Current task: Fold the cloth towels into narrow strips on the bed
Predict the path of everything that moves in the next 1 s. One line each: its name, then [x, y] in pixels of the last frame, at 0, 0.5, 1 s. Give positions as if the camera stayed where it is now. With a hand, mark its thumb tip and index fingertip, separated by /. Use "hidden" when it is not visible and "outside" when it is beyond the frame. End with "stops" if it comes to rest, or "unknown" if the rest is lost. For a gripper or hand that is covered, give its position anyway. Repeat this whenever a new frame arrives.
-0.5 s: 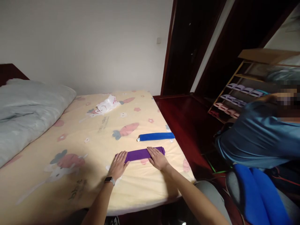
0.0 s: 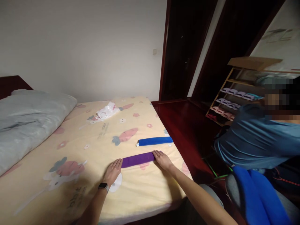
purple towel: [138, 159] [159, 148] [157, 144]
left hand: [118, 167]/[124, 159] [142, 153]/[146, 148] [139, 152]/[144, 146]
right hand: [158, 157]/[152, 151] [179, 147]/[173, 141] [175, 145]/[170, 139]

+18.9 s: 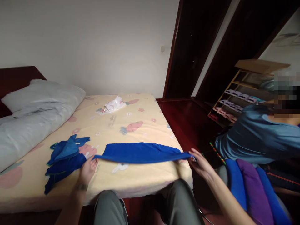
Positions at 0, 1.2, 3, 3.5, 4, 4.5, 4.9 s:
royal blue towel: [142, 153] [142, 153] [144, 156] [142, 156] [142, 159] stops
left hand: [95, 156]/[94, 155] [100, 169]/[99, 169] [108, 173]/[101, 168] [100, 174]/[100, 178] [95, 181]/[95, 183] [187, 176]/[187, 169] [189, 172]/[191, 171]
right hand: [188, 152]/[190, 148] [184, 159]/[184, 157] [185, 162]/[183, 161] [186, 163]/[184, 161] [189, 166]/[187, 163] [177, 141]/[177, 141] [173, 137]/[172, 136]

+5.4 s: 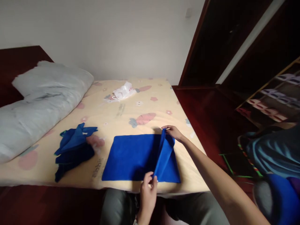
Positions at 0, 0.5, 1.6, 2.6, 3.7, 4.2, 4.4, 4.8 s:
royal blue towel: [143, 157] [130, 159] [140, 151] [155, 152] [155, 158] [155, 160] [156, 156] [155, 156]
left hand: [154, 176]/[153, 173] [103, 181]/[103, 180] unknown
right hand: [164, 129]/[162, 128] [117, 136]/[115, 137] [186, 126]/[185, 120] [176, 149]/[176, 153] [182, 179]/[183, 181] [172, 186]/[168, 180] [158, 188]/[154, 176] [155, 187]/[153, 176]

